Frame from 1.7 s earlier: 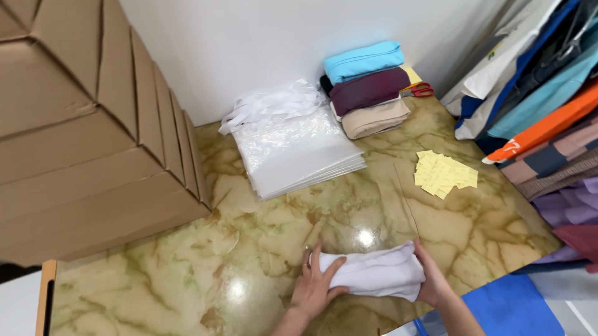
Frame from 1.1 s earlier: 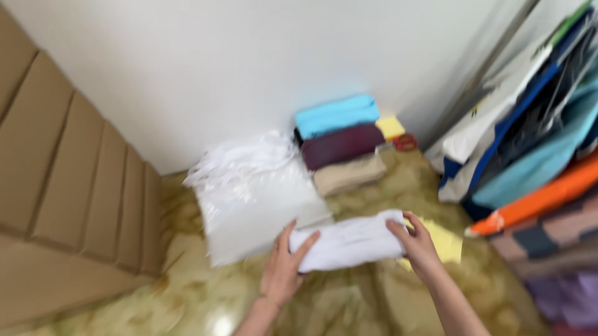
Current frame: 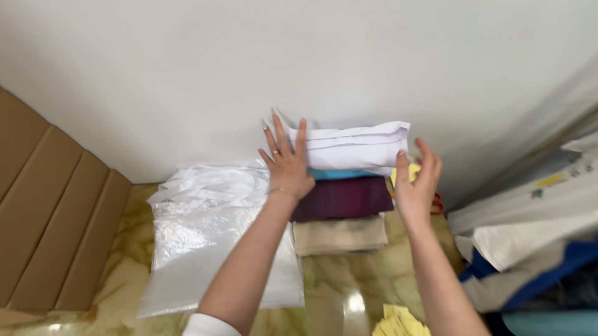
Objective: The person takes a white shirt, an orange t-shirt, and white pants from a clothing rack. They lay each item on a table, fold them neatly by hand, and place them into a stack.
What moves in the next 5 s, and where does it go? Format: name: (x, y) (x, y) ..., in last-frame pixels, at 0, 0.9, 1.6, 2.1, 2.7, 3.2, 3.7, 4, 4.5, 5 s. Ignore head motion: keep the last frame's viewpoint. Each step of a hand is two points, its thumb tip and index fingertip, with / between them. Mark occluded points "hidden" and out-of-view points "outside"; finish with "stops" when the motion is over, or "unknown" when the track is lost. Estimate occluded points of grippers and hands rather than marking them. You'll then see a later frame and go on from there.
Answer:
folded white shirt: (350, 149) (350, 170) (346, 130) (339, 139) (347, 130) stops
left hand: (303, 175)/(303, 119) (315, 188)/(310, 164) (303, 149)/(305, 144) (294, 157)/(309, 149) (263, 211)/(250, 185) outside outside outside outside outside
right hand: (401, 156)/(418, 141) (368, 187)/(375, 134) (382, 136)/(374, 126) (369, 167)/(370, 131) (381, 187)/(385, 167) outside outside outside outside outside

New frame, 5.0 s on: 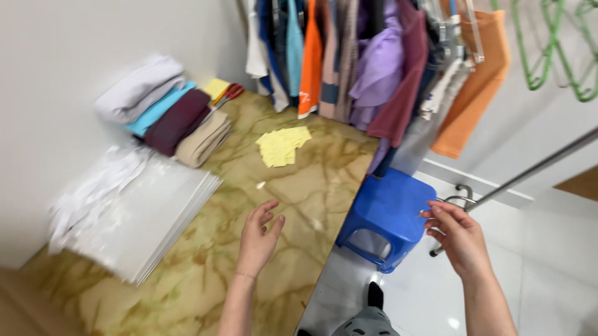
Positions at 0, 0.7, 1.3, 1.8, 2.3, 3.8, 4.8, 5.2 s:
orange printed t-shirt: (475, 84) (475, 84) (501, 79) (487, 147) (449, 163) (402, 228) outside (417, 292)
green plastic hanger: hidden outside outside (509, 34) (563, 48) hidden hidden hidden
left hand: (281, 217)/(279, 204) (441, 69)/(442, 73) (503, 35)/(498, 32) (541, 76)/(513, 82) (482, 102)/(470, 115) (367, 250)/(374, 261) outside/(326, 310) (338, 335)/(340, 318)
right hand: (435, 209)/(430, 205) (523, 17)/(529, 4) outside (502, 37)/(506, 50) (532, 17)/(535, 32) (401, 231)/(395, 222) outside (445, 254)/(446, 266)

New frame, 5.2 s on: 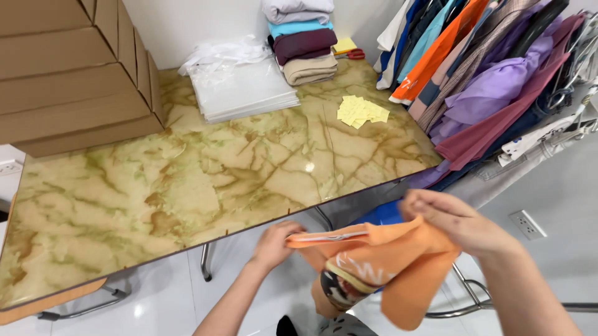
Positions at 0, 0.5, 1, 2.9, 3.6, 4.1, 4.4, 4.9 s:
orange printed t-shirt: (374, 266) (355, 233) (287, 235) (272, 182) (273, 185) (268, 177) (264, 170) (271, 168)
left hand: (295, 243)/(305, 235) (228, 228)/(225, 221) (122, 219)/(135, 216) unknown
right hand: (415, 205)/(409, 218) (453, 216)/(431, 194) (451, 204)/(443, 189) (350, 183)/(362, 193) (360, 204)/(371, 204) (280, 179)/(278, 164) (286, 180)/(281, 165) (315, 153)/(319, 141)

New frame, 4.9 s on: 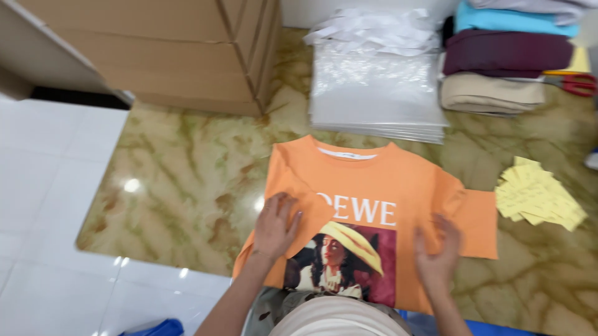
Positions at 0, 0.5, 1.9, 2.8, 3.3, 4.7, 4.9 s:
orange printed t-shirt: (353, 224) (349, 227) (348, 225) (341, 237) (341, 237) (339, 250) (343, 254)
left hand: (300, 213)/(297, 200) (292, 192)/(278, 171) (281, 165)/(269, 162) (254, 193)/(252, 191) (253, 183)/(250, 193) (264, 221)/(256, 214) (272, 216)/(272, 196)
right hand: (422, 231)/(437, 218) (478, 224)/(496, 234) (427, 175)/(436, 173) (437, 182)/(447, 170) (444, 181)/(445, 173) (426, 232)/(429, 225) (421, 227)/(424, 199)

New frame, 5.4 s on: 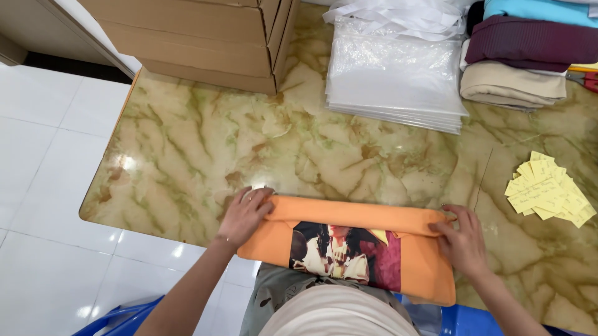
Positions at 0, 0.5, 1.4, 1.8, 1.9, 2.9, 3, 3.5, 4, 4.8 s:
orange printed t-shirt: (348, 243) (344, 245) (342, 245) (344, 240) (344, 243) (343, 244) (345, 248) (345, 252) (346, 222) (336, 221)
left hand: (257, 207)/(267, 206) (273, 215)/(269, 190) (265, 222)/(263, 205) (264, 216)/(264, 193) (261, 222)/(261, 202) (260, 228)/(261, 213) (260, 241)/(261, 227) (266, 241)/(266, 211) (261, 228)/(261, 216) (272, 231)/(273, 219)
right hand: (445, 230)/(434, 223) (425, 233)/(431, 207) (422, 232)/(424, 216) (426, 217)/(427, 204) (429, 220)/(427, 209) (431, 225)/(430, 217) (432, 244)/(430, 235) (420, 245)/(423, 223) (430, 223)/(428, 215) (423, 229)/(426, 220)

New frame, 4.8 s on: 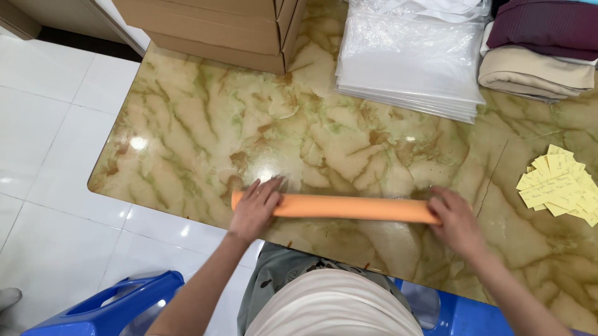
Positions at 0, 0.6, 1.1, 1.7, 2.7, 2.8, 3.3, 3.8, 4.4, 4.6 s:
orange printed t-shirt: (341, 207) (352, 220) (352, 211) (345, 205) (408, 175) (406, 175) (497, 126) (549, 65) (543, 61) (539, 64)
left hand: (276, 214)/(277, 202) (344, 222)/(341, 193) (278, 219)/(257, 205) (307, 216)/(295, 223) (392, 214)/(402, 180) (388, 214)/(400, 177) (423, 166)/(436, 149) (439, 135)/(458, 105) (500, 65)/(528, 49) (485, 75)/(524, 52)
right hand: (430, 220)/(434, 211) (345, 220)/(349, 198) (434, 196)/(443, 173) (358, 203)/(340, 199) (417, 204)/(405, 207) (406, 190)/(395, 196) (520, 128)/(504, 123) (550, 68)/(579, 88) (552, 73)/(573, 59) (555, 70)/(573, 59)

